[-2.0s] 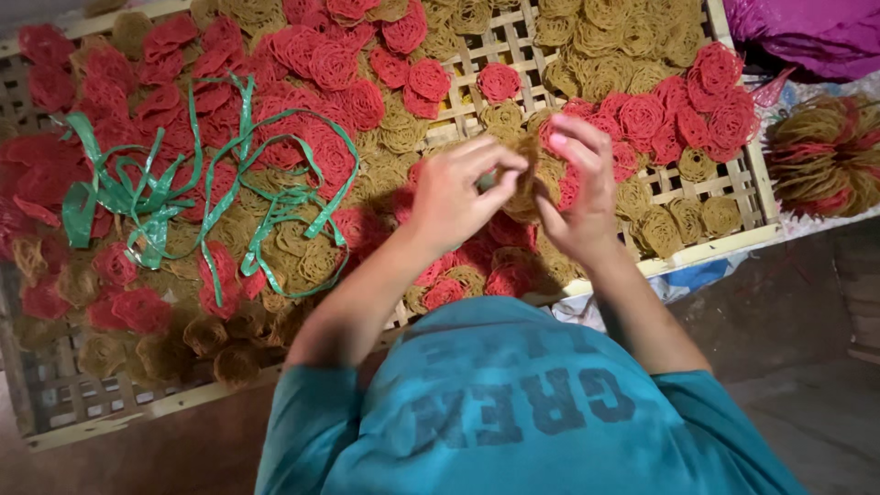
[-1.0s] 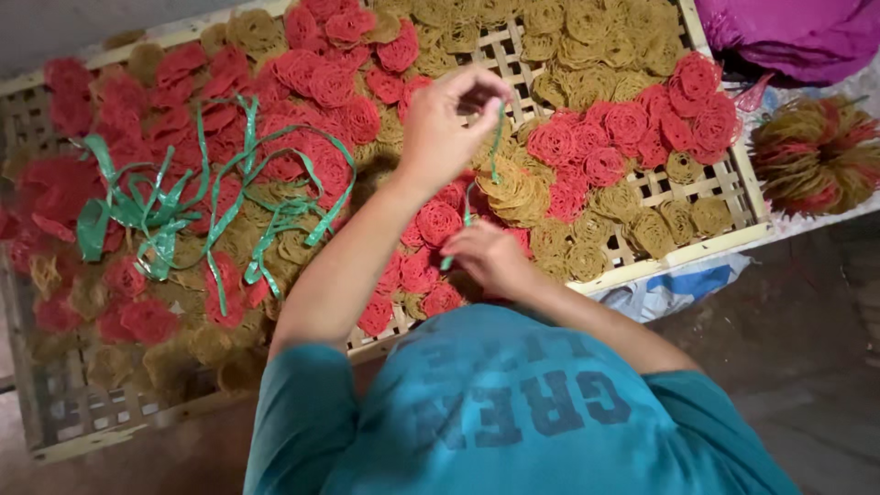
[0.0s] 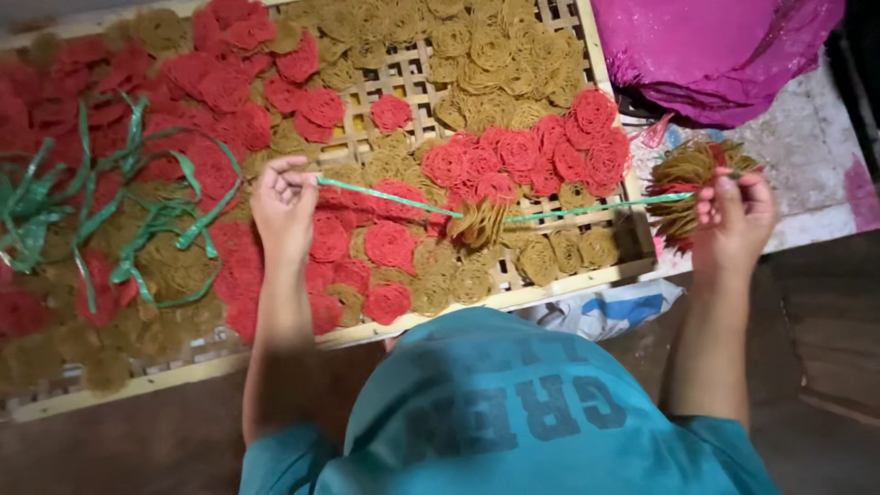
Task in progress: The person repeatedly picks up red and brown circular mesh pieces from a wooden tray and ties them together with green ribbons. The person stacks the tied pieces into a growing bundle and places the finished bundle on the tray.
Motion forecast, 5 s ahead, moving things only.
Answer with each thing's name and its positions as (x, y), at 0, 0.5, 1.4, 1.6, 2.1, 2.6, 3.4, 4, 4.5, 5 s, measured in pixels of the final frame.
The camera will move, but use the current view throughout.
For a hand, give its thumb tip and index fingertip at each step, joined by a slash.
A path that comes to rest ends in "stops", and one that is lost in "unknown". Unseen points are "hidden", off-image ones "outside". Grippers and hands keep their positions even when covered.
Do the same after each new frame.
green ribbon: (523, 217) (522, 228) (524, 247) (527, 245) (513, 248) (515, 249) (515, 250) (515, 249) (515, 250) (534, 245)
stack of brown mesh pieces: (480, 223) (461, 234) (411, 247) stops
red mesh piece: (444, 164) (444, 164) (444, 164) (344, 194) (296, 236) (314, 238) (370, 240) (388, 243) (397, 245) (411, 248)
left hand: (312, 177)/(300, 159) (395, 244)/(393, 230) (417, 221)/(398, 188) (415, 204)/(405, 184) (396, 253)/(395, 226) (398, 254)/(394, 223) (411, 252)/(417, 243) (421, 255)/(428, 247) (425, 256)/(422, 250) (418, 244)/(412, 240)
right hand: (725, 180)/(735, 182) (451, 253)/(449, 200) (442, 247)/(446, 249) (448, 235)/(453, 239) (420, 247)/(424, 244) (418, 251)/(424, 250) (423, 251)/(423, 244) (432, 253)/(427, 243) (431, 252)/(432, 246) (456, 253)/(454, 237)

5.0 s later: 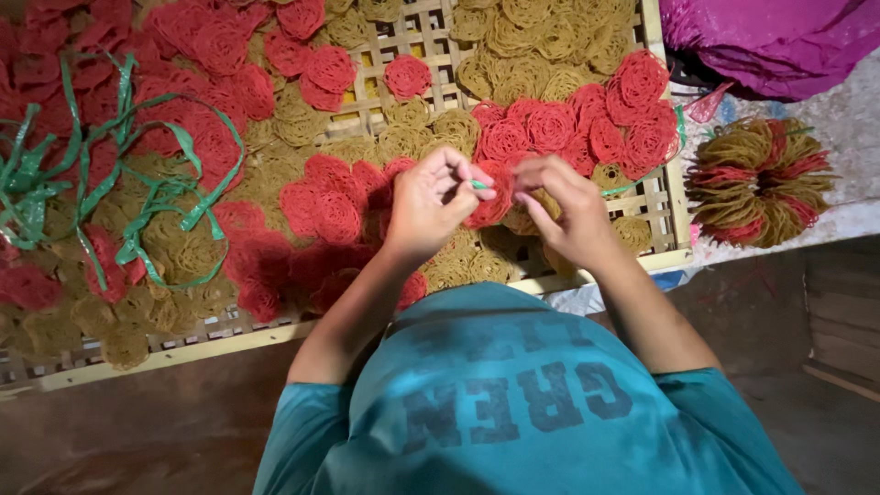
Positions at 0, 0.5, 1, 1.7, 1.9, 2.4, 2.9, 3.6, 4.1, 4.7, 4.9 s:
green ribbon: (612, 191) (609, 191) (601, 189) (592, 191) (588, 192) (585, 190) (586, 190) (611, 185) (591, 190) (584, 195) (584, 192)
red mesh piece: (491, 194) (516, 216) (517, 222) (517, 222) hidden hidden hidden hidden hidden hidden hidden
red mesh piece: hidden hidden hidden (458, 207) (452, 190) (462, 190) (467, 190) (521, 181) (509, 219) hidden hidden
red mesh piece: hidden hidden hidden hidden hidden (404, 178) (404, 178) (404, 178) (411, 175) (419, 171) (442, 181)
left hand: (475, 187)/(469, 182) (497, 189)/(494, 181) (494, 179)/(488, 173) (460, 209)/(448, 185) (445, 193)/(445, 168) (450, 201)/(454, 168) (455, 206)/(461, 174) (501, 202)/(503, 197) (489, 184)/(496, 178) (418, 178)/(403, 166) (434, 193)/(422, 176)
right hand: (521, 198)/(521, 180) (530, 198)/(529, 187) (516, 181)/(511, 171) (500, 195)/(504, 192) (489, 201)/(493, 198) (474, 202)/(482, 196) (478, 199)/(484, 196) (524, 189)/(540, 192) (514, 185)/(505, 165) (471, 199)/(476, 201) (463, 192)/(468, 191)

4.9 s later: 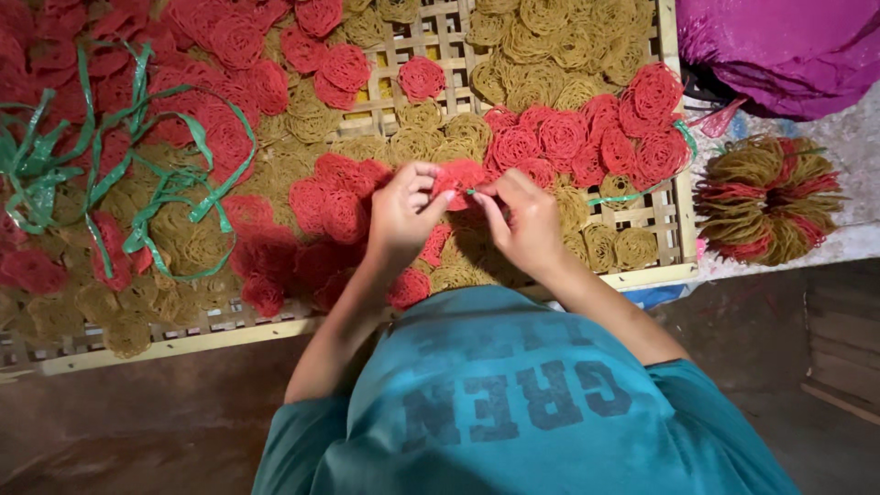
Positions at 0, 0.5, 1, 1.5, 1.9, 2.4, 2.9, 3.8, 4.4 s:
green ribbon: (600, 201) (600, 201) (602, 198) (607, 196) (627, 190) (548, 221) (600, 193) stops
red mesh piece: (459, 183) (474, 181) (485, 184) (498, 197) (514, 213) (527, 223) hidden hidden hidden
brown mesh piece: hidden hidden hidden hidden hidden hidden (460, 201) (480, 198) (504, 208)
left hand: (450, 195)/(439, 177) (476, 205)/(462, 176) (472, 203)/(466, 169) (490, 186)/(491, 179) (501, 187)/(499, 180) (470, 249)/(466, 218) (443, 197)/(457, 171) (460, 214)/(476, 177) (464, 199)/(470, 188)
right hand: (479, 195)/(484, 194) (482, 192)/(484, 181) (498, 188)/(494, 171) (510, 192)/(506, 177) (549, 213)/(536, 183) (547, 190)/(542, 195) (486, 214)/(490, 209) (484, 211)/(494, 210) (525, 218)/(514, 203)

